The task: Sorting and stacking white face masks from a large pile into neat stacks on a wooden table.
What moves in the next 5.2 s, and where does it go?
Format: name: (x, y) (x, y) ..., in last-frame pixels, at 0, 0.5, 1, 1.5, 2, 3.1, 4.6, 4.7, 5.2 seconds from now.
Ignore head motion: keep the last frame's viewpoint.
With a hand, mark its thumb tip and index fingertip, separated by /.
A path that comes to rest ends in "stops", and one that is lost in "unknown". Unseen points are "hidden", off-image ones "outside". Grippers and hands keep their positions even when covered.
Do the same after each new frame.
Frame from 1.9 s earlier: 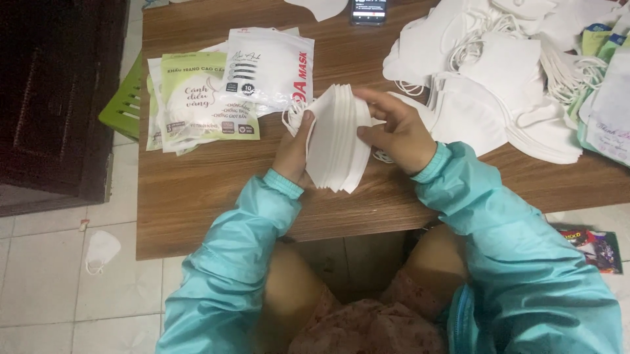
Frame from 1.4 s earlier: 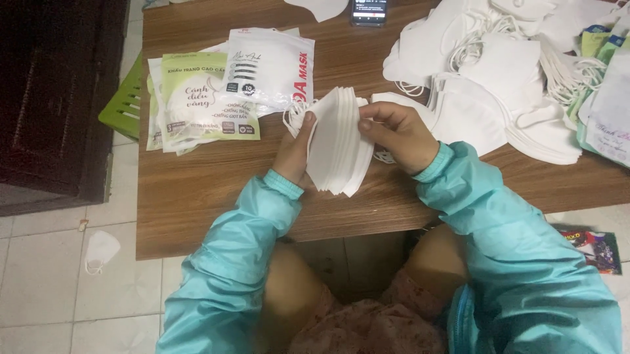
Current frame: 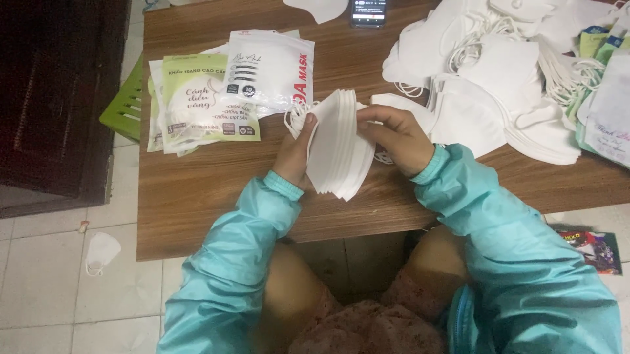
thick stack of white face masks: (340, 144) (340, 145) (341, 146) (340, 146) (340, 146) (342, 149) (341, 166) (342, 166) (336, 169)
left hand: (313, 110)/(326, 124) (314, 112)/(325, 122) (316, 116)/(325, 125) (316, 116)/(327, 124) (316, 114)/(324, 122) (321, 118)/(327, 125) (349, 163)/(333, 142) (357, 175)/(337, 141) (334, 172)/(333, 138)
right hand: (361, 127)/(352, 115) (358, 133)/(355, 98) (358, 128)/(351, 112) (358, 129)/(348, 113) (360, 130)/(354, 100) (362, 121)/(352, 110) (349, 168)/(348, 146) stops

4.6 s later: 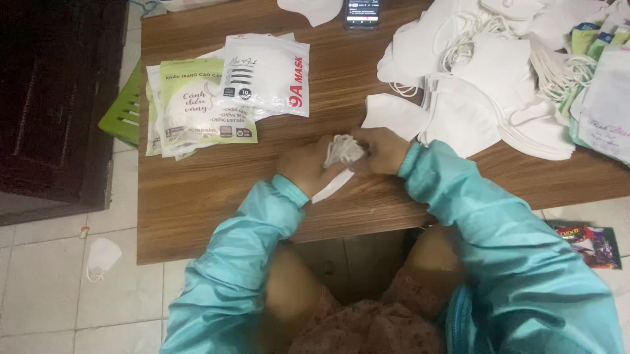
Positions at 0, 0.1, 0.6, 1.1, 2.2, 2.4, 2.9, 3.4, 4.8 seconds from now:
thick stack of white face masks: (340, 165) (341, 166) (335, 169) (343, 162) (340, 171) (339, 170) (337, 171) (318, 135) (366, 99)
white pouch with purple 9A MASK lettering: (606, 111) (606, 111) (606, 111) (606, 111) outside outside outside (505, 103) (366, 174)
left hand: (347, 162)/(331, 142) (355, 173)/(335, 140) (332, 172)/(331, 138) (340, 167)/(338, 140) (338, 174)/(331, 151) (335, 175)/(330, 150) (334, 177)/(332, 144) (320, 146)/(308, 128) (331, 124)/(308, 107)
right hand: (348, 168)/(346, 146) (345, 169)/(345, 149) (346, 166)/(343, 147) (574, 82)/(574, 67) (599, 145)/(608, 133) (588, 136)/(605, 128) (586, 122)/(595, 124) (506, 77)/(512, 83) (372, 103)/(379, 83)

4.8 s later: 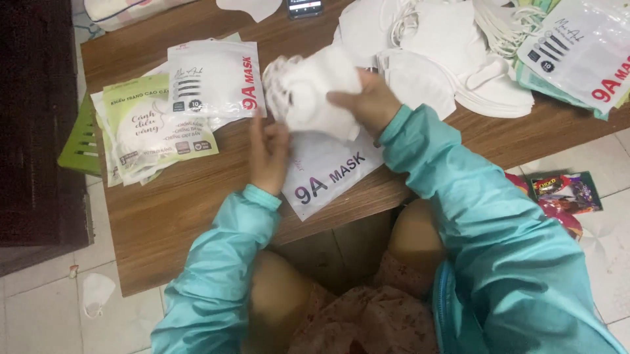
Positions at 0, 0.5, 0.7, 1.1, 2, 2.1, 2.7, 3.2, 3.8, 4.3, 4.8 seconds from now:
thick stack of white face masks: (315, 93) (355, 69) (357, 67) (343, 82) (354, 76) (354, 77) (342, 91) (348, 89) (349, 91) (342, 172) (326, 190)
white pouch with purple 9A MASK lettering: (330, 169) (298, 169) (291, 172) (279, 172) (261, 178) (261, 177) (265, 176) (262, 180) (259, 179) (257, 176) (264, 163)
left hand: (282, 126)/(259, 111) (267, 202)/(285, 169) (275, 168)/(272, 155) (353, 165)/(354, 153) (301, 159)/(257, 131) (301, 161)/(272, 124) (310, 162)/(294, 152) (324, 158)/(297, 153) (296, 159)/(300, 161) (296, 159)/(303, 158) (288, 147)/(296, 141)
right hand: (321, 97)/(325, 74) (363, 71)/(366, 49) (363, 71)/(368, 48) (348, 83)/(353, 64) (366, 77)/(366, 56) (365, 78)/(365, 57) (351, 91)/(349, 70) (357, 89)/(354, 72) (360, 89)/(357, 72) (346, 162)/(328, 152) (332, 183)/(314, 179)

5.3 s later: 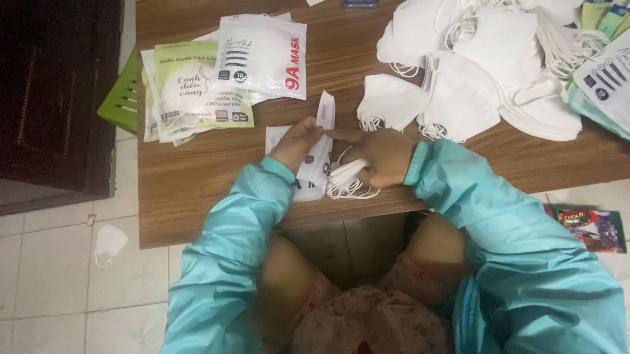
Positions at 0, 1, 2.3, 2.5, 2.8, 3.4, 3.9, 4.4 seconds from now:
thick stack of white face masks: (350, 177) (348, 183) (343, 154) (347, 131) (349, 154) (350, 124) (338, 134) (352, 139)
white pouch with purple 9A MASK lettering: (300, 150) (302, 159) (286, 148) (287, 144) (286, 144) (295, 140) (318, 180) (300, 144)
left hand: (319, 129)/(323, 135) (325, 131)/(332, 139) (313, 130)/(315, 133) (317, 134)/(319, 137) (321, 136)/(323, 137) (308, 125)/(312, 127) (312, 128)/(309, 127) (327, 136)/(328, 136)
right hand: (362, 176)/(342, 169) (360, 177)/(347, 171) (338, 149)/(336, 130) (346, 124)/(349, 112) (340, 146)/(338, 134) (354, 116)/(356, 96) (345, 128)/(340, 105) (348, 129)/(351, 111)

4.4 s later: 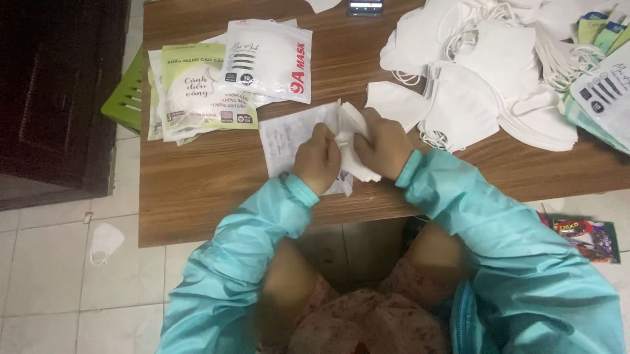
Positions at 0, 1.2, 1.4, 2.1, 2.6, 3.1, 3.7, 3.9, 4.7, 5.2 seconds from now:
thick stack of white face masks: (356, 144) (332, 143) (328, 148) (341, 131) (273, 98) (217, 70) stops
white pouch with purple 9A MASK lettering: (305, 148) (318, 143) (319, 147) (352, 133) (263, 49) (232, 71) stops
small stack of white face masks: (398, 102) (398, 102) (398, 102) (398, 102) (398, 102) (398, 102) (398, 102) (371, 118) (372, 128) (372, 128)
single white face mask: hidden hidden hidden hidden hidden hidden (380, 111) (372, 122) (357, 134) (323, 125)
left hand: (331, 140)/(332, 140) (361, 158)/(361, 162) (367, 164)/(368, 166) (314, 120)/(267, 79) (242, 87)/(228, 58) (254, 121)/(249, 79) (347, 138)/(345, 121) (343, 137)/(340, 125) (337, 120)/(333, 107) (304, 108)/(313, 104)
right hand: (353, 135)/(356, 117) (348, 154)/(345, 144) (347, 151)/(341, 138) (359, 131)/(356, 120) (391, 92)/(387, 80) (402, 98)/(400, 88) (385, 119)/(389, 84) (370, 125)/(376, 99) (364, 121)/(361, 114) (370, 123)/(374, 91)

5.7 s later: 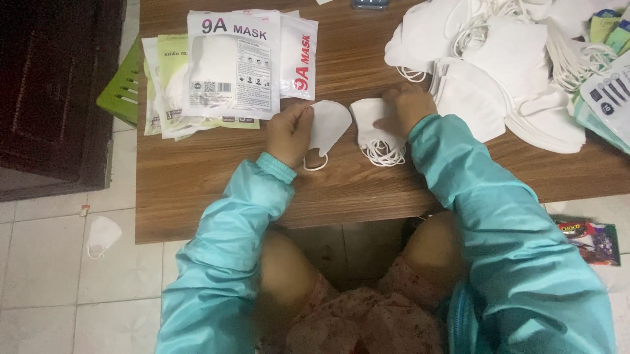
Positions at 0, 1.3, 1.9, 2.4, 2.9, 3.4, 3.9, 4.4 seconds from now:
small stack of white face masks: (378, 128) (382, 133) (382, 136) stops
single white face mask: (328, 125) (328, 125) (332, 121) (330, 140) (336, 118) (335, 126) stops
single white face mask: (377, 120) (377, 123) (376, 141) (361, 143) (339, 117) (338, 124) stops
left hand: (308, 107)/(317, 102) (310, 107)/(319, 102) (314, 104)/(323, 101) (337, 113)/(345, 112) (325, 109)/(331, 101) (323, 111)/(327, 104) (318, 107)/(323, 101) (317, 107)/(322, 101)
right hand: (377, 123)/(384, 96) (384, 122)/(384, 107) (372, 128)/(374, 123) (359, 132)/(360, 126) (383, 110)/(383, 100) (384, 125)/(387, 95) (382, 117)/(385, 102) (383, 124)/(384, 110)

